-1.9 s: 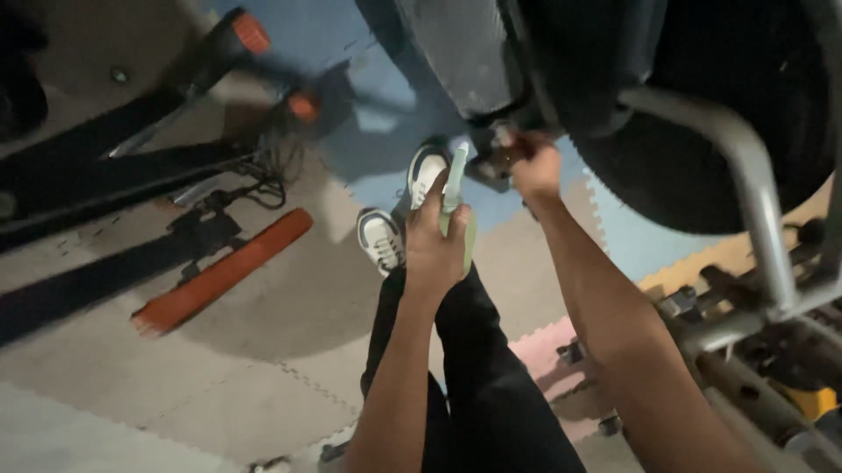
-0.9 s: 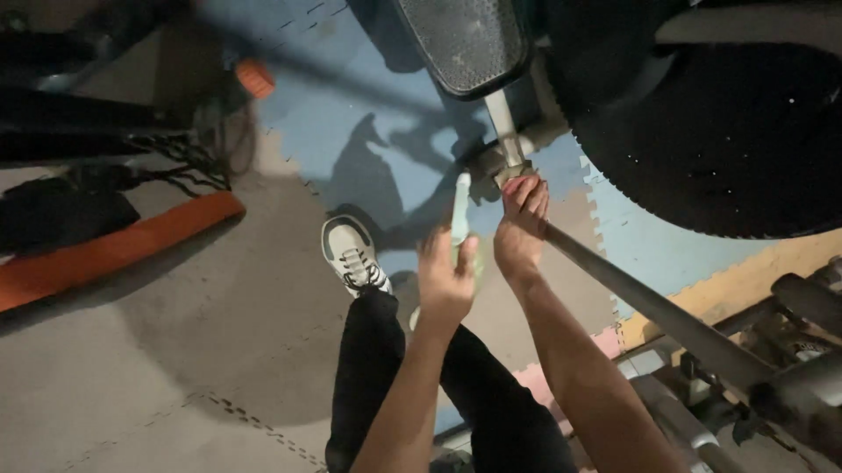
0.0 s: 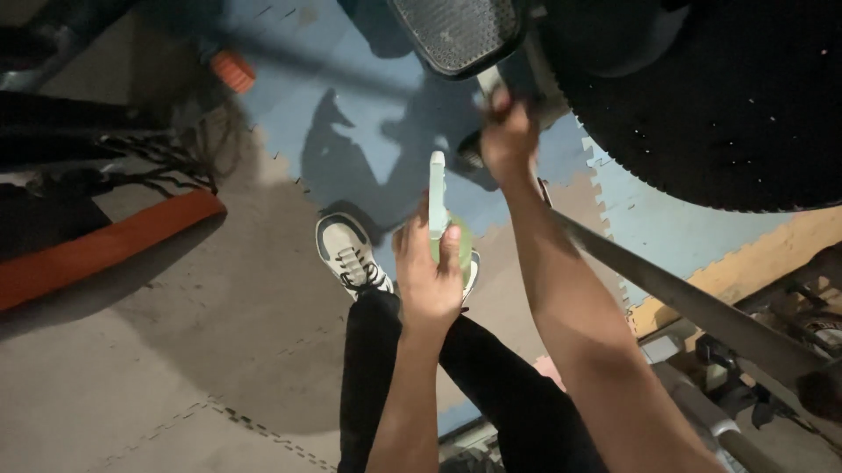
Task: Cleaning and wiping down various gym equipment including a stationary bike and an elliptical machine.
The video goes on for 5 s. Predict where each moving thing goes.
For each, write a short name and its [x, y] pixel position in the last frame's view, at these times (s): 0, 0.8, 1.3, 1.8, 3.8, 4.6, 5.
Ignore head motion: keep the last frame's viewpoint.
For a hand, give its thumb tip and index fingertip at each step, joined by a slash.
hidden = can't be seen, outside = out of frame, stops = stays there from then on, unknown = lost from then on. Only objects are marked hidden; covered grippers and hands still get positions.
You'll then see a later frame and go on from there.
green spray bottle: [443, 223] [454, 227] [462, 238] [462, 231] [460, 232] [464, 236] [473, 249]
red and beige cleaning rag: [497, 102] [473, 98] [573, 84] [606, 72] hidden [563, 39] [583, 105]
left hand: [457, 226]/[433, 190] [465, 241]/[446, 199] [473, 249]/[455, 205] [471, 245]/[458, 198] [471, 252]/[455, 207] [476, 256]/[458, 210] [486, 267]/[474, 217]
right hand: [491, 111]/[510, 107] [472, 142]/[496, 93] [566, 99]/[642, 71] [587, 112]/[660, 73] unknown

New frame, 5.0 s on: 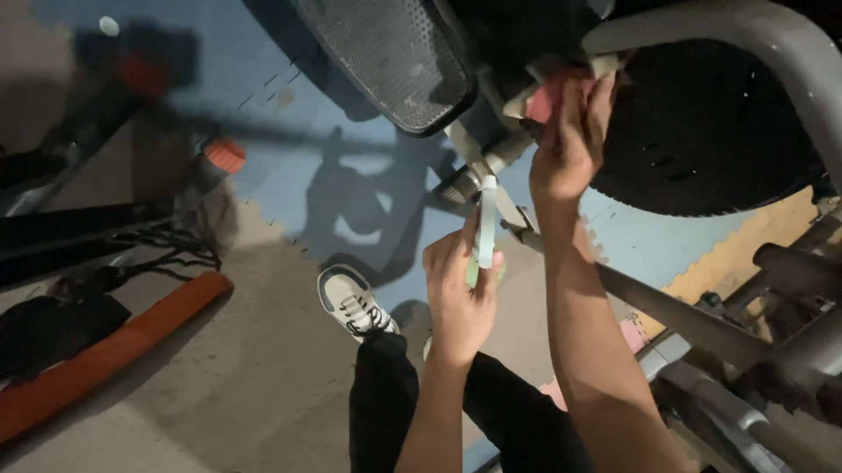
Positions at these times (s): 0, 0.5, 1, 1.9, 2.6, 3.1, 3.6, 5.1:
green spray bottle: [484, 236] [481, 242] [470, 242] [487, 245] [535, 295] [564, 306] [576, 305] [540, 285]
red and beige cleaning rag: [550, 97] [534, 137] [564, 138] [491, 130] [519, 248] [664, 255] [567, 201] [585, 157]
left hand: [500, 250]/[478, 207] [499, 256]/[476, 217] [489, 253]/[466, 211] [499, 250]/[480, 213] [542, 288]/[521, 240] [569, 317]/[576, 257] [577, 314]/[590, 262] [554, 275]/[541, 252]
right hand: [566, 125]/[576, 82] [551, 130]/[552, 125] [560, 153]/[578, 107] [501, 153]/[507, 114] [518, 268]/[510, 239] [658, 266]/[689, 257] [554, 213]/[571, 188] [573, 179]/[552, 153]

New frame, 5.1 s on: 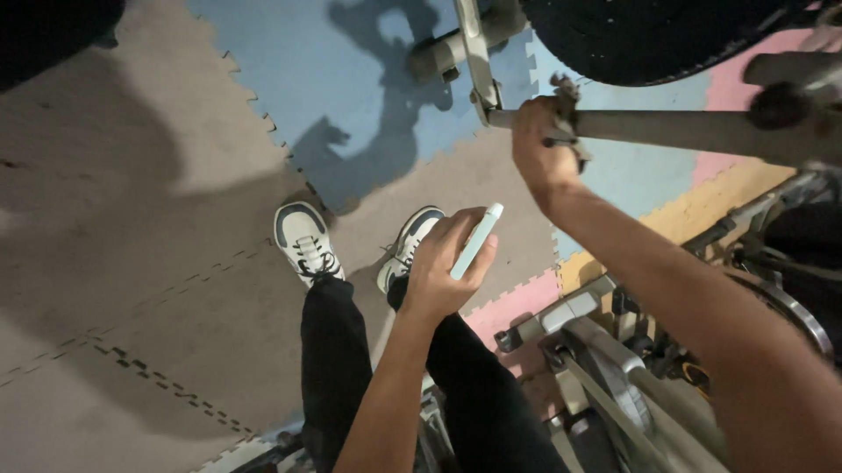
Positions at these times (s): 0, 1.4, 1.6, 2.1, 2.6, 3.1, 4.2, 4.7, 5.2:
green spray bottle: [475, 243] [492, 263] [495, 263] [499, 271] [504, 270] [504, 274] [569, 276] [604, 290] [613, 296]
red and beige cleaning rag: [566, 121] [551, 144] [483, 127] [485, 109] [479, 120] [472, 109] hidden hidden [664, 206]
left hand: [491, 237]/[486, 211] [511, 256]/[507, 230] [511, 255]/[507, 230] [516, 263]/[512, 238] [521, 263]/[517, 235] [521, 263]/[513, 242] [581, 283]/[574, 262] [598, 296]/[609, 261] [632, 298]/[643, 257]
right hand: [547, 142]/[535, 108] [530, 172]/[533, 143] [491, 152]/[486, 114] [464, 125]/[479, 94] [460, 142]/[469, 120] [468, 123]/[485, 103] [502, 258]/[515, 230] [500, 254]/[524, 235] [662, 215]/[667, 210]

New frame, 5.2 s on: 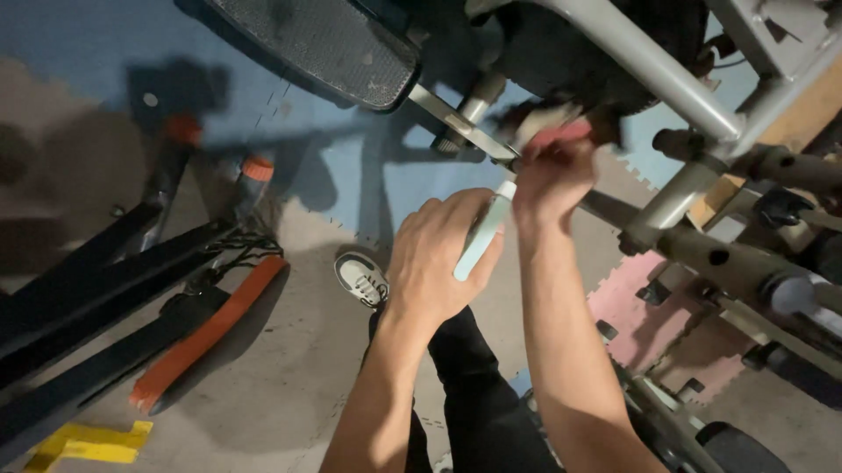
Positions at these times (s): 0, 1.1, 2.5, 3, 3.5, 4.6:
green spray bottle: [483, 233] [428, 215] [418, 203] [415, 208] [419, 206] [427, 208]
red and beige cleaning rag: [563, 131] [620, 45] [500, 7] [626, 68] [628, 78] [534, 55]
left hand: [496, 227]/[489, 194] [454, 198]/[447, 172] [437, 195]/[437, 161] [440, 193]/[436, 164] [438, 194]/[435, 165] [448, 194]/[447, 165]
right hand: [567, 140]/[567, 134] [597, 20]/[649, 40] [475, 53]/[488, 21] [592, 44]/[627, 50] [579, 55]/[624, 64] [511, 65]/[534, 42]

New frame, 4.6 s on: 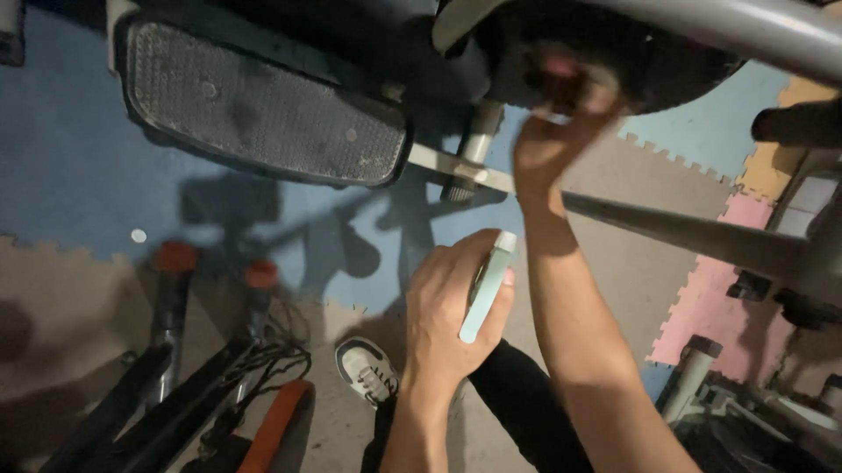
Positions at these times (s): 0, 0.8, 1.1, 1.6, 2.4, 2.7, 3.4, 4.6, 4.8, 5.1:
green spray bottle: [487, 288] [505, 312] [524, 327] [522, 332] [500, 315] [504, 313] [497, 319] [506, 318] stops
red and beige cleaning rag: [568, 76] [628, 97] [523, 75] [575, 87] [499, 71] [635, 77] [622, 64] [667, 111] [600, 76] [556, 118]
left hand: [506, 269]/[498, 237] [528, 297]/[519, 260] [548, 313]/[538, 274] [547, 318]/[541, 276] [525, 297]/[514, 257] [528, 294]/[517, 256] [520, 299]/[510, 263] [529, 304]/[519, 268] stops
right hand: [545, 92]/[565, 64] [607, 107]/[669, 112] [516, 108]/[514, 74] [553, 98]/[593, 90] [504, 96]/[520, 61] [595, 114]/[613, 94] [596, 84]/[667, 69] [619, 131]/[706, 126] [560, 97]/[601, 85] [533, 129]/[564, 112]

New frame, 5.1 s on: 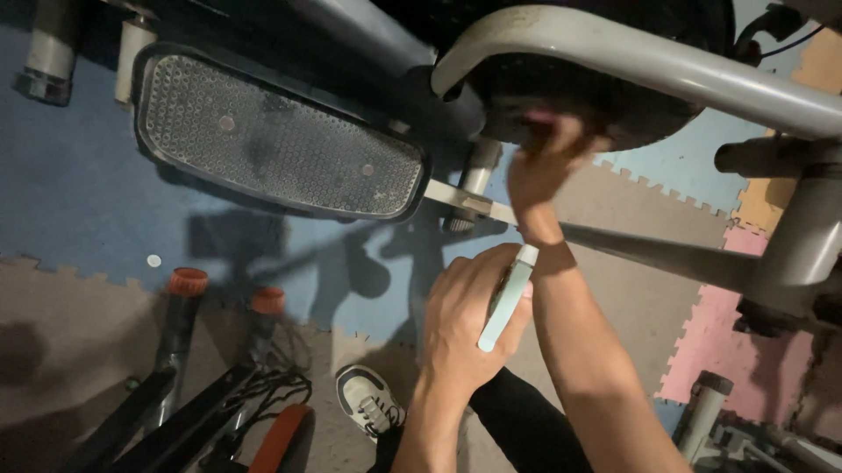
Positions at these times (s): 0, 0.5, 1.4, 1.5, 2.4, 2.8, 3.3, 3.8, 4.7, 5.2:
green spray bottle: [507, 300] [522, 303] [464, 409] [452, 409] [304, 228] [249, 231] [258, 95] hidden hidden outside
red and beige cleaning rag: [555, 124] [526, 85] [547, 122] [682, 22] outside outside outside outside outside outside
left hand: [528, 283]/[520, 252] [539, 294]/[533, 266] [493, 384]/[479, 339] [482, 380]/[464, 325] [344, 185]/[310, 118] [282, 181]/[266, 118] [307, 15]/outside unknown
right hand: [534, 136]/[562, 116] [514, 123]/[516, 88] [538, 165]/[551, 110] [616, 117]/[687, 1] outside outside outside outside outside outside

